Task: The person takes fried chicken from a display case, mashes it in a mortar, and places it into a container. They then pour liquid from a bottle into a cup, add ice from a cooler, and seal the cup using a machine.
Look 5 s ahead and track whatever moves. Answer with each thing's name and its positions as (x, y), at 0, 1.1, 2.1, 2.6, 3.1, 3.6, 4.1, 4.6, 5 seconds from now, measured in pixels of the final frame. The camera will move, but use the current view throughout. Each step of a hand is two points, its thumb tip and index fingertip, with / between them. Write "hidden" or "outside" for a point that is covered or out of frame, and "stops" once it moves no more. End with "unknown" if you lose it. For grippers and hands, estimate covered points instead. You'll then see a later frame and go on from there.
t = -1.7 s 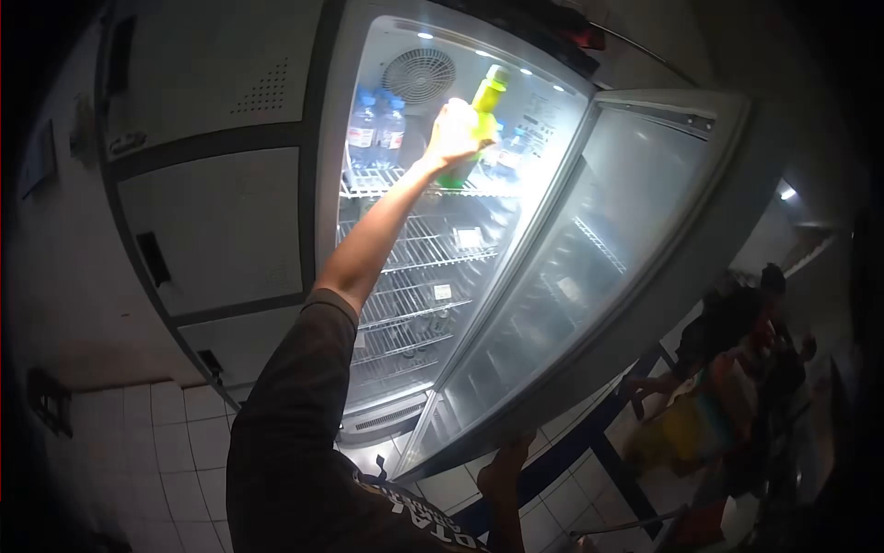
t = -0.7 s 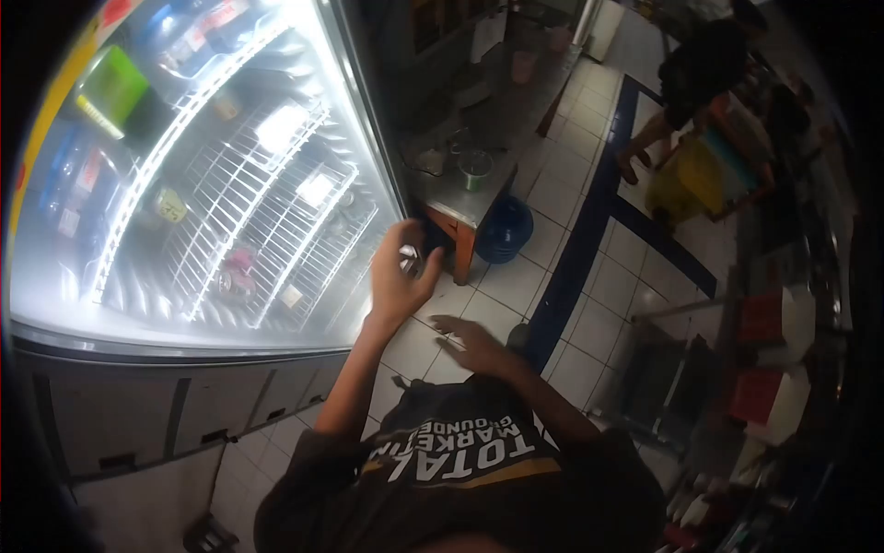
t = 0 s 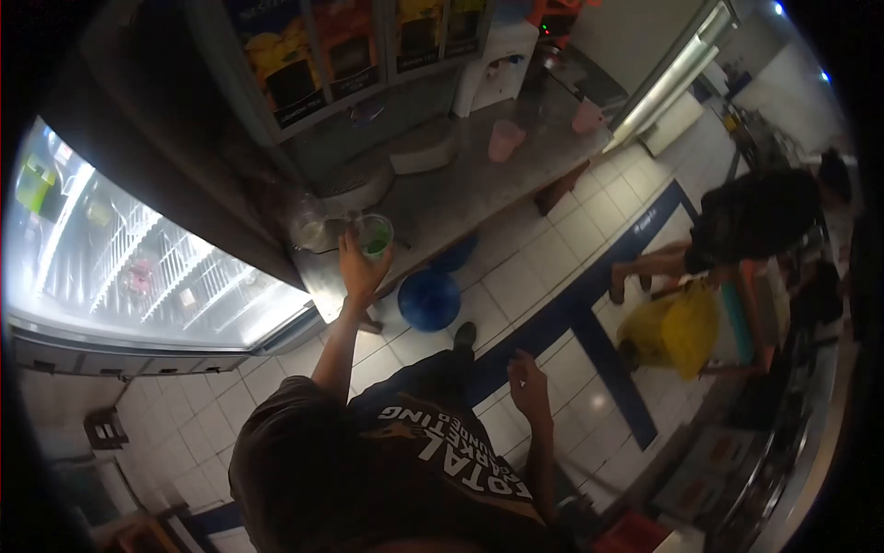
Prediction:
clear plastic cup with green drink: (373, 236) (453, 85) (454, 85) (451, 83) (452, 83) (453, 83) (449, 86) (454, 83) (446, 88)
left hand: (390, 242)/(353, 222) (455, 80)/(439, 76) (457, 79)/(433, 76) (456, 80)/(432, 76) (458, 79)/(433, 76) (458, 80)/(434, 75) (454, 83)/(431, 76) (458, 79)/(437, 75) (449, 86)/(429, 78)
right hand: (512, 368)/(518, 351) (623, 218)/(622, 222) (610, 221)/(608, 223) (609, 225)/(607, 224) (607, 225)/(605, 224) (608, 215)/(606, 218) stops

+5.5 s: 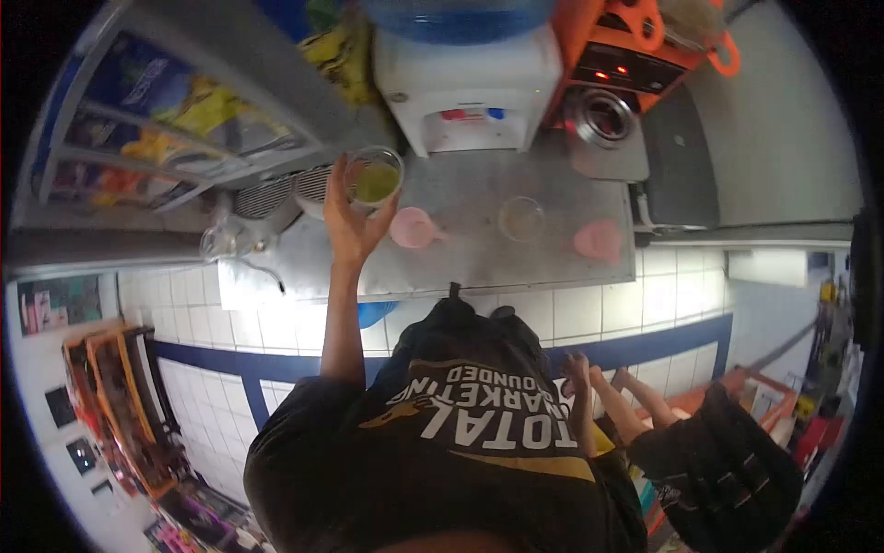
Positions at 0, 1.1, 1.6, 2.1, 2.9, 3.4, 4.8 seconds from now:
clear plastic cup with green drink: (373, 177) (645, 117) (646, 117) (652, 103) hidden hidden (670, 109)
grey cooler lid with white underside: (680, 166) (682, 149) (735, 149) stops
metal meat mallet: hidden hidden (636, 133) (636, 133) (620, 154) (656, 158) (776, 120)
left hand: (396, 192)/(346, 154) (622, 132)/(598, 96) (623, 135)/(597, 99) (616, 128)/(599, 102) (679, 163)/(673, 147) (663, 183)/(658, 189) (762, 143)/(752, 127)
right hand: (564, 352)/(565, 351) (648, 192)/(656, 163) (776, 181)/(781, 173) (729, 150)/(731, 140) (627, 150)/(627, 145) (657, 181)/(659, 188) (738, 167)/(730, 146)

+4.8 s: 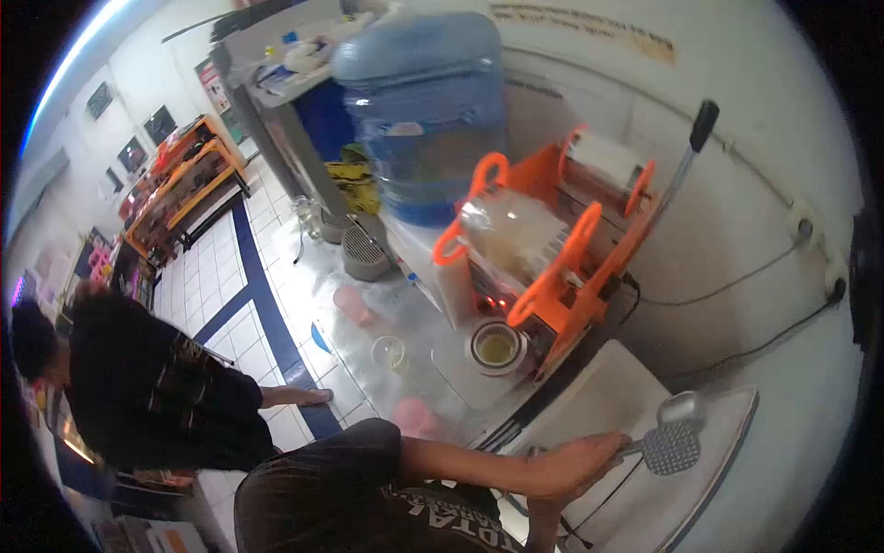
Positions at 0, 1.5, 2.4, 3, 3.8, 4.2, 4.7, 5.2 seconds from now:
metal ice scoop: hidden (529, 462) (585, 403) (515, 462) (519, 457) (525, 460) (554, 464) (534, 414)
left hand: (611, 465)/(618, 442) (299, 271)/(287, 264) (318, 341)/(323, 347) (335, 344)/(343, 347) (321, 353)/(331, 356) (326, 352)/(337, 353) (379, 346)/(392, 350) (481, 341)/(504, 346)
right hand: (545, 461)/(564, 440) (536, 472)/(544, 473) (587, 419)/(595, 412) (528, 470)/(530, 457) (526, 458)/(530, 457) (536, 462)/(536, 457) (566, 476)/(571, 468) (554, 426)/(550, 417)

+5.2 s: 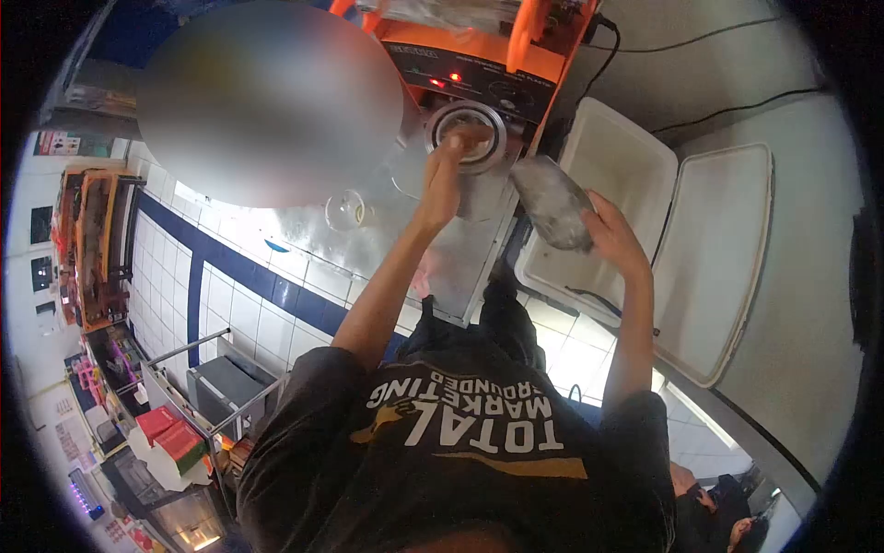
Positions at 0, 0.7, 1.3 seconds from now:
metal ice scoop: (552, 203) (507, 167) (579, 256)
left hand: (453, 137)/(483, 132) (420, 113)/(454, 107) (423, 191)/(433, 201)
right hand: (584, 211)/(572, 202) (538, 148)/(537, 179) (586, 264)/(590, 269)

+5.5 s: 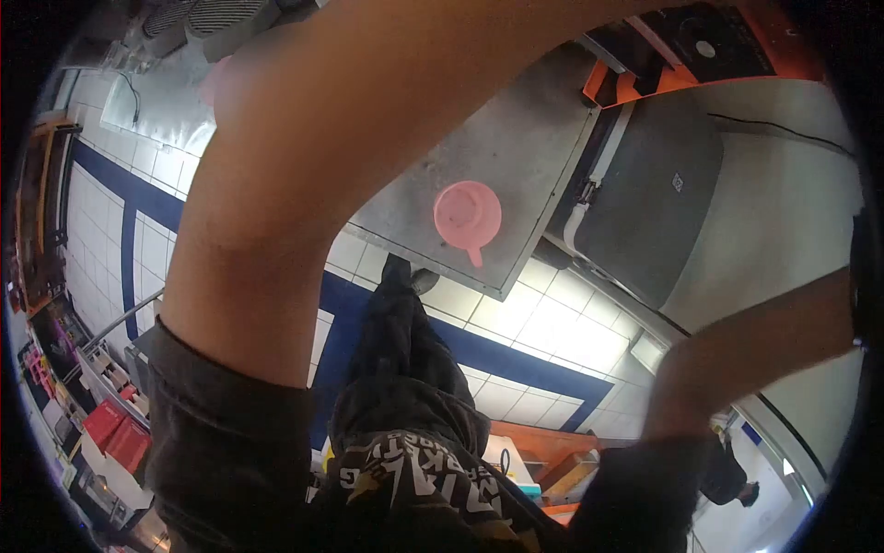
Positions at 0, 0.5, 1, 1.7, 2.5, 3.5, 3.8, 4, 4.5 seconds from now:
clear plastic cup with green drink: hidden hidden hidden hidden hidden (608, 63) (609, 54) (435, 15) (70, 303)
metal cup holder tray of the sealer: hidden hidden hidden hidden (638, 68) (591, 90) (596, 102) (457, 97) hidden

